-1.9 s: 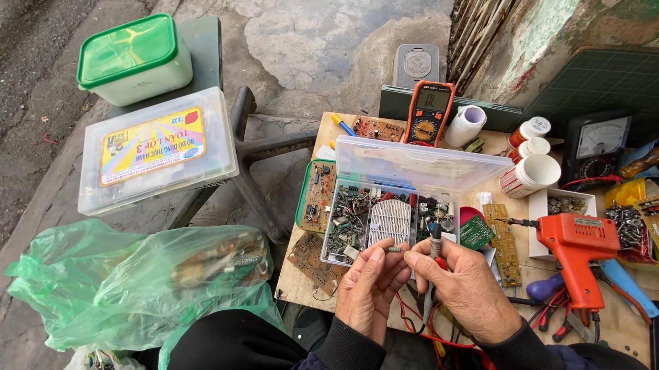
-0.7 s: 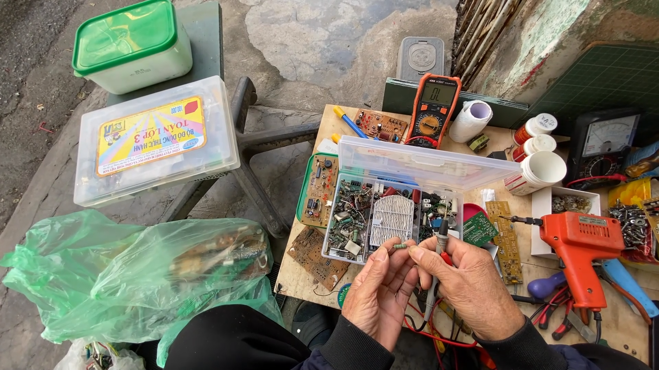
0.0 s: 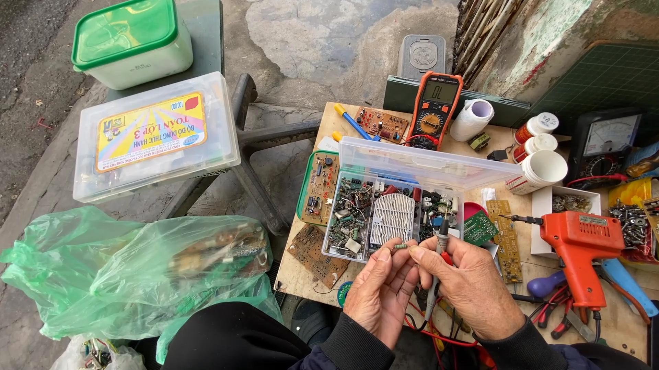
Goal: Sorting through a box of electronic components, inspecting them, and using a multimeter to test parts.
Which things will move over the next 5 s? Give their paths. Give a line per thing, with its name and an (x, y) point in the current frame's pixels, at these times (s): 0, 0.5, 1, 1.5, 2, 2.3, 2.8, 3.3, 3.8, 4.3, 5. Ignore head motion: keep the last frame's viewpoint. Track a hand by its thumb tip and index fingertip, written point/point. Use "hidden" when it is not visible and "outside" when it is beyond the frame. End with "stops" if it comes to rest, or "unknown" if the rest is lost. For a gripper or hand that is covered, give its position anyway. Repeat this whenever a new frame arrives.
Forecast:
grey multimeter probe with black tip: (441, 250) (441, 250) (442, 251) (464, 270) (468, 280) (459, 281) (433, 310) (433, 311) (429, 312) (432, 327) (425, 317)
grey multimeter probe with red tip: (448, 261) (449, 261) (450, 261) (473, 280) (478, 286) (470, 290) (450, 326) (445, 324) hidden hidden hidden
small grey-green resistor: (402, 246) (403, 245) (404, 245) (427, 267) (432, 277) (428, 275) (410, 274) (409, 272) (399, 266) (418, 273) (419, 273)
left hand: (385, 252)/(396, 240) (387, 253)/(396, 241) (390, 255)/(399, 242) (415, 270)/(418, 265) (417, 277)/(420, 277) (407, 272)/(409, 273) (405, 273)/(406, 273) (405, 273)/(406, 273) (396, 265)/(396, 265) (406, 273)/(407, 276) (410, 277)/(411, 280)
right hand: (418, 249)/(421, 268) (418, 247)/(427, 272) (419, 246)/(429, 275) (441, 261)/(442, 270) (447, 266)/(444, 270) (443, 269)/(435, 269) (420, 314)/(421, 299) (418, 311)/(417, 285) (444, 287)/(438, 251) (434, 275)/(429, 240) (437, 274)/(427, 260)

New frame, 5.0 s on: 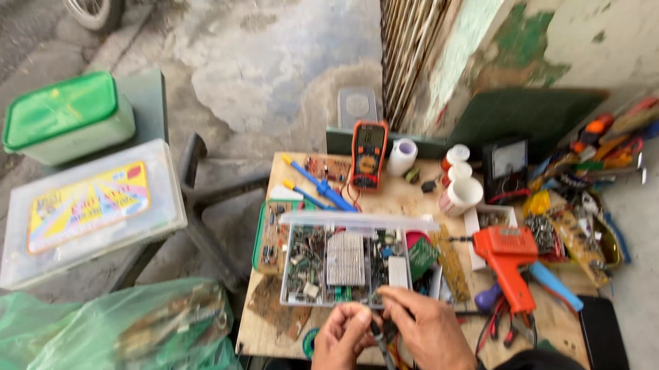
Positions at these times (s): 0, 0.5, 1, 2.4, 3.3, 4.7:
grey multimeter probe with black tip: (384, 349) (379, 328) (379, 294) (381, 294) (379, 298) (331, 350)
small grey-green resistor: (373, 306) (368, 285) (364, 241) (363, 248) (363, 252) hidden
left hand: (365, 312)/(368, 315) (357, 293)/(362, 294) (354, 251)/(358, 254) (348, 254)/(350, 250) (349, 255)/(349, 251) (300, 308)/(305, 307)
right hand: (388, 305)/(379, 292) (382, 285)/(374, 274) (379, 244)/(370, 243) (381, 250)/(371, 244) (382, 255)/(372, 251) (354, 254)/(345, 248)

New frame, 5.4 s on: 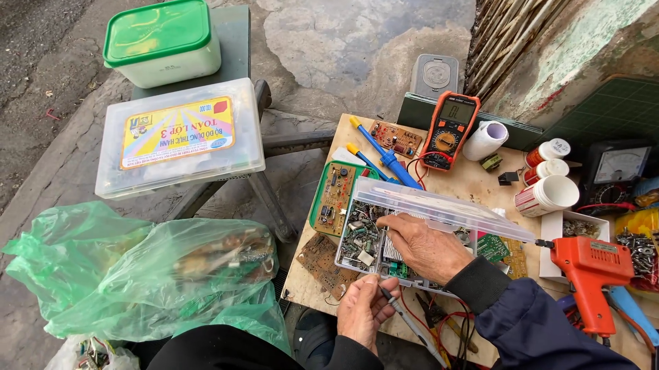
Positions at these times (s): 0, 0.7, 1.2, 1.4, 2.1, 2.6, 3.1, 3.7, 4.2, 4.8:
grey multimeter probe with black tip: (408, 321) (399, 251) (424, 230) (427, 233) (430, 234) (428, 234) (426, 236) (427, 243) (414, 263) (399, 288)
grey multimeter probe with red tip: hidden (416, 252) hidden hidden hidden hidden hidden hidden (430, 269) (418, 299)
left hand: (371, 275)/(378, 278) (359, 247)/(366, 250) (346, 245)/(345, 231) (344, 246)/(344, 232) (348, 244)/(348, 230) (353, 244)/(351, 235) (355, 242)/(353, 238) (352, 238)/(351, 234) (365, 241)/(358, 242) (354, 257)/(353, 257)
right hand: (391, 234)/(378, 224) (395, 256)/(387, 246) (416, 228)/(409, 227) (420, 231)/(412, 228) (424, 234)/(416, 226) (424, 236)/(416, 226) (422, 239)/(415, 230) (423, 245)/(416, 234) (413, 266)/(396, 256) (393, 295)/(383, 276)

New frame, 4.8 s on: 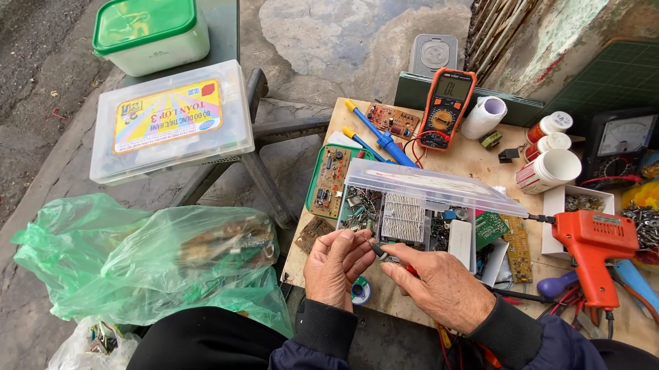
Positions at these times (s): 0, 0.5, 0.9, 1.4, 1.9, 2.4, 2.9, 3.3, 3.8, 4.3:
grey multimeter probe with black tip: (393, 261) (390, 260) (391, 260) (402, 305) (398, 310) (399, 311) (398, 309) (398, 311) (398, 307) (392, 289)
grey multimeter probe with red tip: (412, 271) (408, 270) (406, 270) (419, 273) (426, 272) (424, 280) stops
small green resistor: (367, 236) (369, 238) (356, 230) (367, 246) (375, 248) stops
left hand: (347, 232)/(348, 233) (346, 231)/(345, 234) (361, 234)/(344, 225) (380, 251)/(365, 235) (382, 254)/(368, 238) stops
right hand: (386, 268)/(378, 251) (383, 267)/(376, 252) (382, 265)/(374, 251) (402, 236)/(382, 230) (399, 240)/(382, 240) (392, 249)/(381, 247) (396, 247)/(383, 232) (393, 251)/(382, 247) (392, 252)/(381, 246) (388, 250)/(376, 247)

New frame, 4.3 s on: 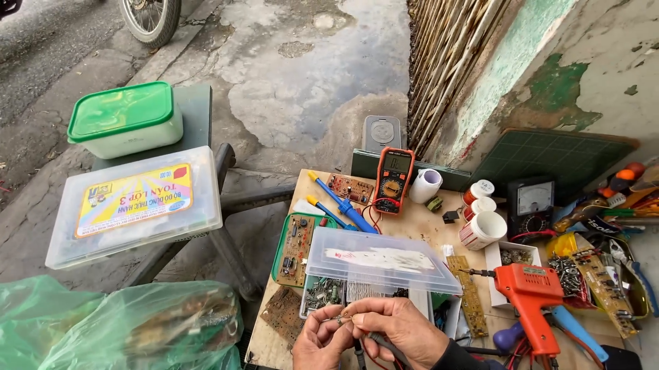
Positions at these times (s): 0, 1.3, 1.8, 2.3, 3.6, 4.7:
grey multimeter probe with black tip: (361, 360) (356, 359) hidden hidden outside outside
grey multimeter probe with red tip: (389, 346) (386, 347) (376, 341) (374, 341) (381, 344) (385, 347)
left hand: (352, 320)/(340, 308) (348, 322)/(336, 312) (341, 325)/(327, 312) (337, 326)/(326, 314) (348, 326)/(339, 312) (348, 333)/(338, 321)

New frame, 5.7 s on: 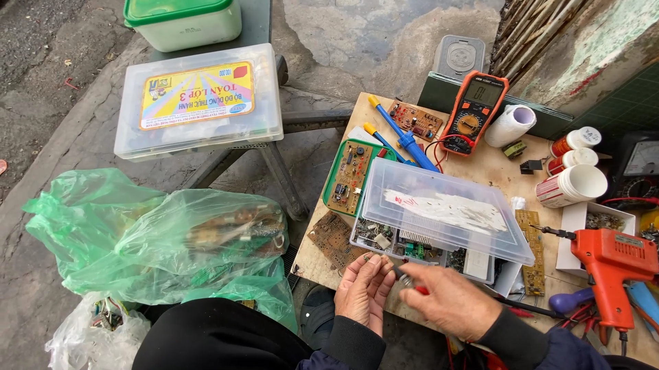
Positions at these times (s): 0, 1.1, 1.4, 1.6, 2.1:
grey multimeter probe with black tip: (409, 282) (450, 182) stops
grey multimeter probe with red tip: (423, 291) (463, 197) stops
left hand: (375, 260)/(369, 256) (353, 203)/(358, 190) (372, 196)/(377, 181) (382, 204)/(380, 184) (374, 218)/(371, 209)
right hand: (403, 289)/(394, 276) (447, 193)/(433, 166) (447, 192)/(434, 165) (446, 194)/(432, 167) (445, 194)/(435, 171)

